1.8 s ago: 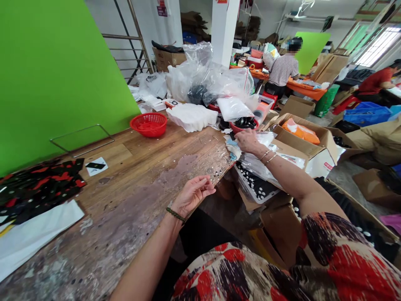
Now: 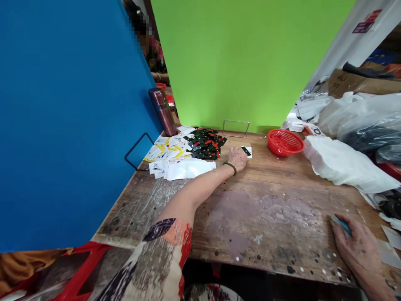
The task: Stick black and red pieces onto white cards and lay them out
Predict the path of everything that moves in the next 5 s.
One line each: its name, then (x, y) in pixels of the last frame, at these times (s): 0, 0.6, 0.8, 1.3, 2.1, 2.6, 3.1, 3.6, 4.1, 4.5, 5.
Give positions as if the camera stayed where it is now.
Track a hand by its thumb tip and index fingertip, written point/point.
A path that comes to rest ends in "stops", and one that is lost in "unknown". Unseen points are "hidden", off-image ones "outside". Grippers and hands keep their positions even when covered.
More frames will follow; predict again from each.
blue and white rag: (341, 224) (344, 226) (344, 226) (324, 209) (268, 179) (254, 168) (290, 200) (336, 237) (277, 193) (279, 188) (266, 185)
white card with black strip: (247, 152) (247, 152) (247, 152) (247, 152) (247, 152) (246, 152) (280, 172) (320, 200) (321, 203) stops
white flat pouch: (195, 169) (195, 169) (195, 169) (195, 169) (195, 169) (195, 169) (195, 169) (195, 169) (195, 169) (228, 189) (203, 188)
black and red strip: hidden hidden (224, 143) (234, 146) (244, 172) (237, 169) (237, 168) (252, 175) (274, 179) (279, 168) (274, 170)
left hand: (246, 158)/(245, 160) (221, 144)/(221, 143) (221, 146)/(222, 144) (236, 150)/(229, 149) (245, 177)/(239, 172) (238, 173)/(232, 170) (238, 174)/(233, 170) (252, 180)/(247, 175) (277, 189)/(269, 185) (235, 189)/(238, 185) (208, 189)/(205, 184)
right hand: (333, 225)/(333, 217) (334, 224)/(336, 220) (334, 224)/(336, 219) (313, 206)/(315, 199) (266, 162)/(264, 164) (244, 157)/(243, 153) (277, 182)/(277, 185) (319, 211)/(315, 210) (281, 176)/(275, 177) (273, 172)/(276, 170) (260, 180)/(261, 174)

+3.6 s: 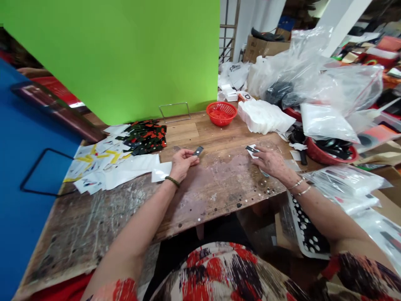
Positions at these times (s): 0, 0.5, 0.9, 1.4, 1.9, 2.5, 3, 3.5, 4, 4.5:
blue and white rag: (264, 171) (220, 158) (225, 154) (212, 155) (212, 156) (212, 157) (206, 153) (206, 155) (225, 140) (215, 146)
white flat pouch: (162, 172) (162, 172) (179, 173) (150, 183) (136, 179) stops
black and red strip: (198, 151) (214, 148) (221, 138) (217, 142) stops
black and red strip: hidden hidden hidden hidden hidden hidden (181, 148) (185, 159) (190, 158) (205, 157)
left hand: (199, 155)/(193, 153) (218, 155)/(212, 154) (185, 170)/(188, 165) (159, 181)/(155, 178) (135, 153)/(139, 151) (158, 142)/(161, 143) (183, 145)/(184, 150) (208, 154)/(204, 157) (187, 159)/(189, 157) (205, 160)/(202, 157)
right hand: (252, 158)/(251, 160) (217, 143)/(217, 146) (216, 142)/(220, 140) (206, 153)/(207, 148) (206, 154)/(207, 151) (206, 154)/(206, 152) (203, 149)/(203, 142) (205, 144)/(206, 149) (222, 140)/(221, 136) (213, 145)/(213, 145)

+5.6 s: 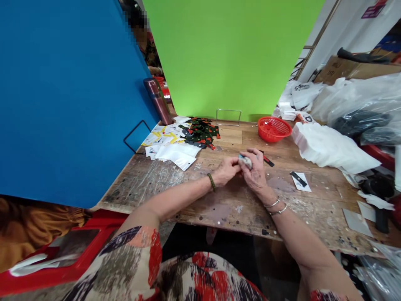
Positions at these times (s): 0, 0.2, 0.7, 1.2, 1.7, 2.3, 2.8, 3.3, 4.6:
blue and white rag: (245, 161) (282, 153) (249, 163) (267, 154) (245, 166) (247, 163) (244, 160) (274, 156) (258, 157)
black and red strip: hidden (256, 164) (261, 165) (266, 165) (272, 165) (272, 165) (272, 165) hidden hidden
black and red strip: (211, 146) (211, 146) (211, 148) (249, 159) hidden hidden hidden hidden hidden
black and red strip: hidden hidden hidden hidden hidden (235, 157) (245, 161) (256, 166) hidden
left hand: (244, 164)/(245, 166) (254, 167)/(256, 166) (208, 145)/(211, 148) (245, 163)/(249, 164) (223, 141)/(221, 142) (232, 157)/(239, 152) (238, 161)/(238, 162) (211, 139)/(213, 136) (208, 142)/(210, 139)
right hand: (245, 159)/(245, 153) (274, 149)/(275, 149) (245, 164)/(243, 158) (263, 155)/(263, 152) (244, 169)/(241, 167) (245, 166)/(242, 158) (245, 166)/(240, 157) (271, 157)/(272, 153) (254, 157)/(256, 156)

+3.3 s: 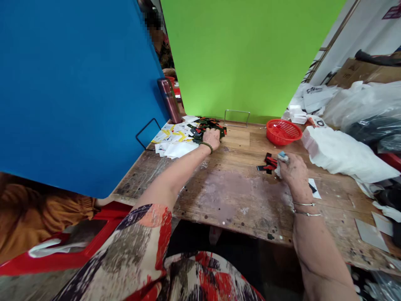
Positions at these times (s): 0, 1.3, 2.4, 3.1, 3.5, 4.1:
blue and white rag: (282, 159) (266, 159) hidden (267, 159) (260, 160) (245, 164)
left hand: (218, 139)/(221, 136) (216, 141)/(217, 139) (225, 144)/(228, 142) (249, 166)/(249, 162) (222, 144)/(223, 142) (233, 159)/(237, 157)
right hand: (279, 160)/(280, 157) (262, 159)/(264, 159) unknown

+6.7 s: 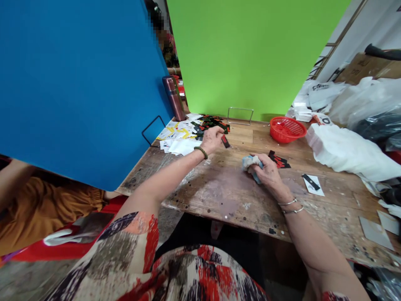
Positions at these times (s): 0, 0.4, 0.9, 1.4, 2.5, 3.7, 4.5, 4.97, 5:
blue and white rag: (251, 165) (250, 165) (259, 165) (255, 168) (254, 167) hidden (270, 159) (254, 167) (254, 167)
black and red strip: hidden hidden hidden hidden hidden (229, 146) (253, 162) hidden hidden
left hand: (220, 135)/(224, 134) (241, 155)/(246, 154) (229, 146)/(232, 146) (223, 148)/(226, 149) (217, 149)/(222, 150) (223, 150)/(226, 149) (242, 150)/(247, 149) (218, 139)/(221, 140) (217, 137)/(221, 138)
right hand: (252, 164)/(248, 158) (252, 165)/(248, 162) (260, 164)/(257, 161) (255, 168)/(253, 167) (253, 167)/(250, 167) unknown

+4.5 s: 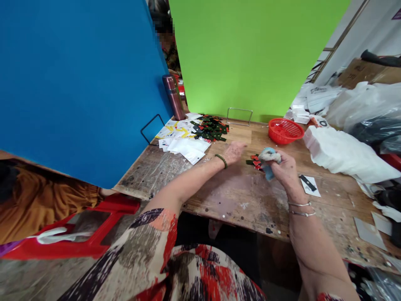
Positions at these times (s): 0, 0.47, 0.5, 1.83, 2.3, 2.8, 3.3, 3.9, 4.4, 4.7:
blue and white rag: (269, 160) (253, 167) (252, 167) (253, 165) (254, 165) (271, 161) (270, 162) (266, 162) (257, 165) (256, 165)
white flat pouch: hidden hidden hidden hidden (199, 135) (210, 134) hidden hidden hidden hidden
left hand: (241, 150)/(246, 149) (217, 139)/(221, 140) (216, 137)/(220, 138) (226, 148)/(230, 149) (254, 158)/(252, 160) (212, 137)/(216, 131) unknown
right hand: (269, 160)/(265, 156) (252, 169)/(248, 168) (252, 170)/(248, 168) (255, 167)/(248, 161) (252, 164)/(248, 156) (273, 163)/(269, 156) (271, 163)/(267, 157) (266, 165)/(261, 160) (259, 166)/(254, 162) (257, 167)/(251, 160)

